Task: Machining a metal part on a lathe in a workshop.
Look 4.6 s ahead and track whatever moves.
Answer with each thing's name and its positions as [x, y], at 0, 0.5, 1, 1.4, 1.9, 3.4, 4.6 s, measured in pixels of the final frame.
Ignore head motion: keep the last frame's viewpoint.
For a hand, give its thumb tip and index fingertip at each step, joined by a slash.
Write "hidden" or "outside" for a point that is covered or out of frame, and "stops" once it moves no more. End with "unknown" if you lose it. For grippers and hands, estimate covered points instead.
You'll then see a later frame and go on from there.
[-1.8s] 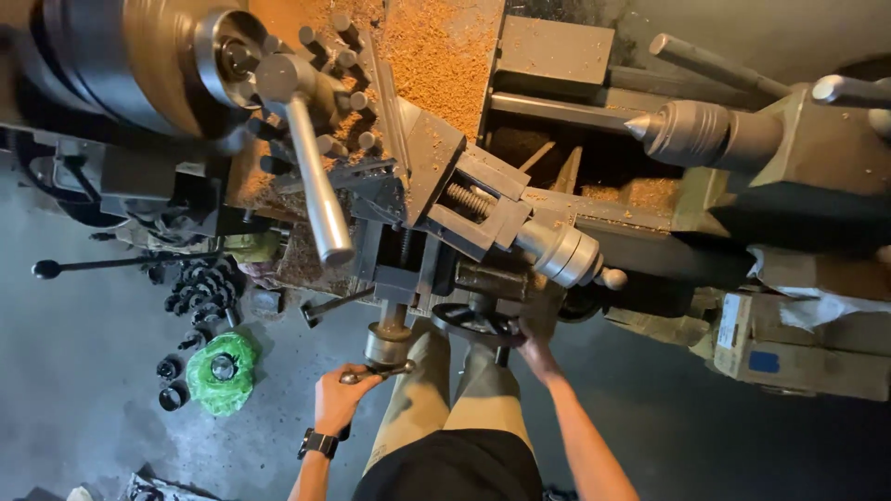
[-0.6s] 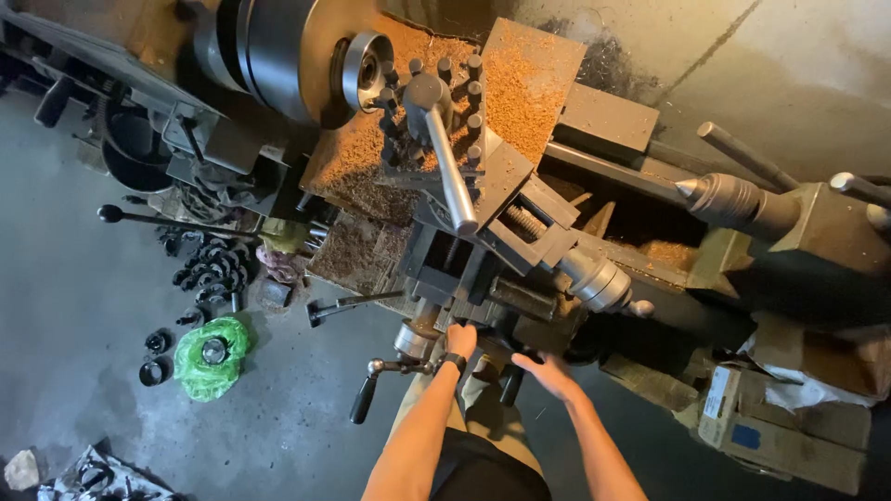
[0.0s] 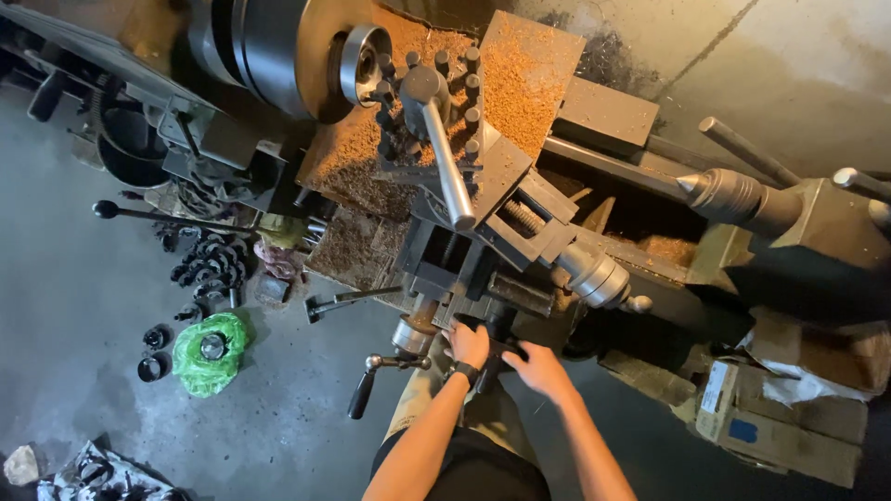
left hand: [482, 325]/[449, 318] [479, 324]/[455, 321] [474, 328]/[448, 322] [474, 325]/[461, 329] [482, 329]/[450, 321] [481, 327]/[453, 324] [448, 348]/[447, 339]
right hand: [504, 355]/[520, 352] [496, 350]/[508, 349] [513, 359]/[529, 344] [500, 352]/[527, 347] [502, 355]/[517, 344] [480, 338]/[500, 339] [494, 347]/[517, 350]

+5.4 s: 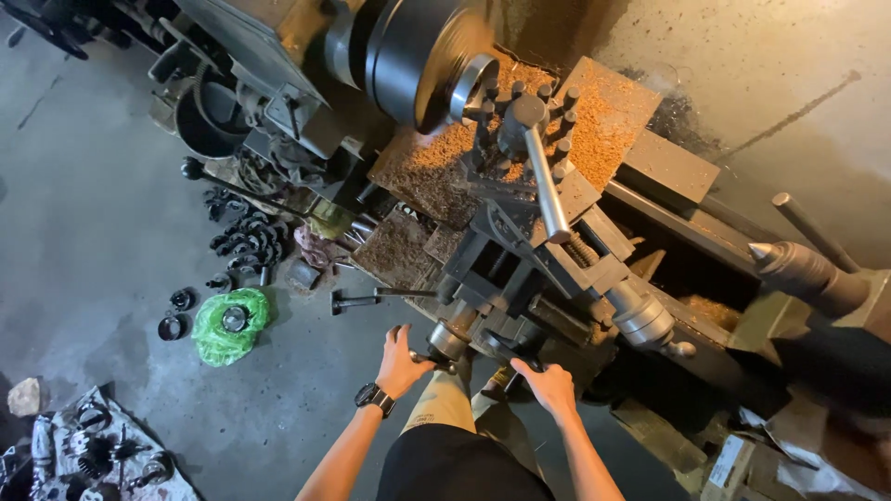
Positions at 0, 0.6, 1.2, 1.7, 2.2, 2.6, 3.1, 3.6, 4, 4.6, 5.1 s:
lathe carriage with tool post: [523, 139] [520, 137] [514, 138] [505, 144] [492, 142] [484, 137] [483, 131] [475, 134] [469, 133] [480, 137] [477, 142]
left hand: [432, 364]/[406, 324] [430, 364]/[419, 353] [429, 361]/[420, 358] [512, 382]/[515, 354] [520, 380]/[507, 365] [527, 383]/[513, 371] [520, 378]/[517, 369] [509, 369]/[495, 354] [516, 376]/[502, 362] [529, 383]/[518, 366] [523, 381]/[512, 365]
right hand: [515, 363]/[541, 386] [512, 360]/[537, 379] [538, 368]/[537, 374] [545, 379]/[540, 385] [553, 377]/[547, 376] [543, 381]/[540, 378] [534, 370]/[525, 373] [535, 373]/[525, 369] [534, 372]/[529, 369] [533, 369]/[527, 373] [533, 380]/[527, 374]

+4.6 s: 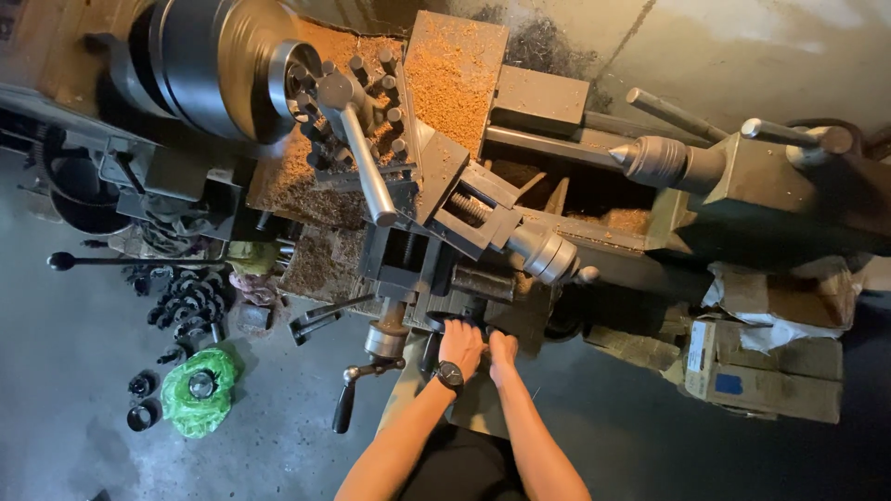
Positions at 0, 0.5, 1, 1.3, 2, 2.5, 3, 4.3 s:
lathe carriage with tool post: [349, 120] [349, 126] [344, 123] [341, 118] stops
left hand: [485, 345]/[469, 332] [474, 347]/[459, 335] [466, 347]/[447, 336] [473, 348]/[452, 337] [475, 347]/[459, 334] [457, 342]/[443, 333] [473, 339]/[458, 332] [461, 346]/[444, 336]

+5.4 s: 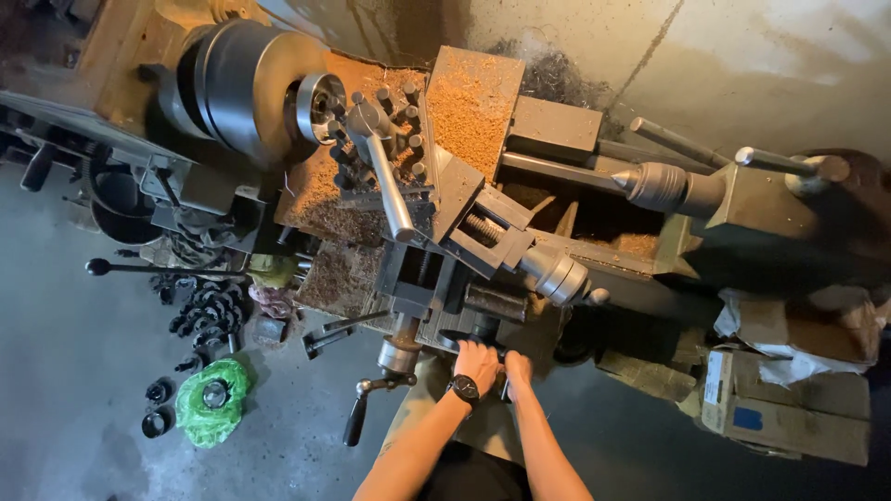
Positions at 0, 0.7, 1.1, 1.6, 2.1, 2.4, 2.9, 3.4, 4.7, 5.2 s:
lathe carriage with tool post: [376, 143] [384, 146] [385, 145] [380, 141] [378, 145] [378, 146] [375, 149] [365, 147] hidden [424, 142]
left hand: [502, 365]/[487, 354] [483, 362]/[470, 350] [489, 363]/[475, 354] [496, 361]/[479, 354] [501, 366]/[485, 354] [485, 363]/[469, 353] [489, 365]/[470, 355] [536, 383]/[524, 363] unknown
right hand: [511, 354]/[503, 361] [517, 354]/[514, 355] [518, 351]/[516, 354] [517, 347]/[514, 349] [515, 351]/[510, 352] [516, 354]/[510, 353] [519, 350]/[511, 348] [477, 373]/[471, 364] unknown

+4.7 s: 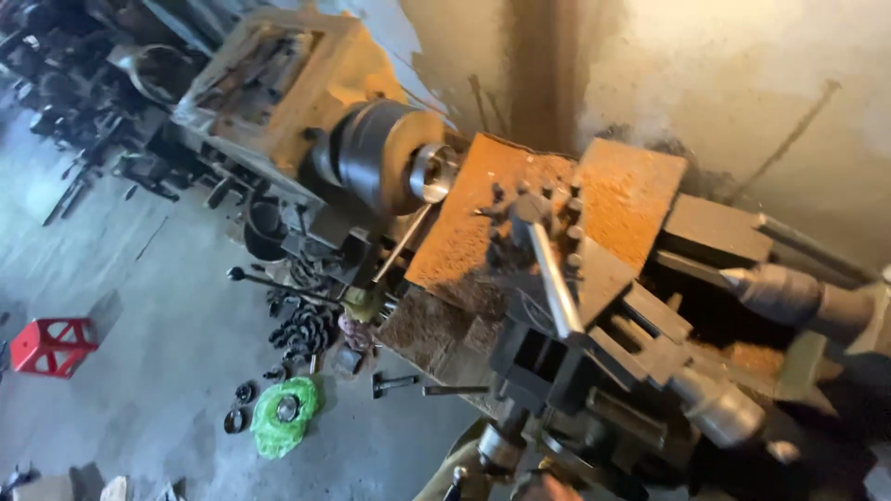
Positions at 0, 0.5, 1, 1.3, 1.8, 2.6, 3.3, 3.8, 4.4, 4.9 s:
round lathe chuck holding metal ring: [387, 157] [387, 157] [387, 157] [387, 157] [387, 157] [387, 157] [402, 153] [413, 160] [422, 171] [424, 169]

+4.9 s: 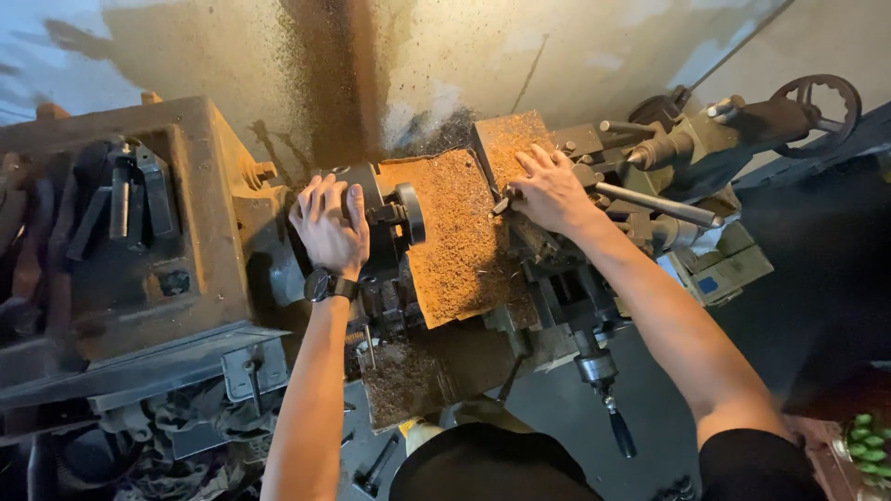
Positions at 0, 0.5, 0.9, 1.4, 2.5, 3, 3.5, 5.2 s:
thin curly metal shaving: hidden hidden hidden hidden [484, 173] [555, 81] hidden hidden
right hand: [517, 202]/[514, 184] [525, 193]/[525, 183] [528, 177]/[530, 174] [557, 140]/[559, 140] [489, 169]/[491, 164] [572, 95]/[572, 98] [498, 181]/[495, 180] [618, 132]/[613, 130]

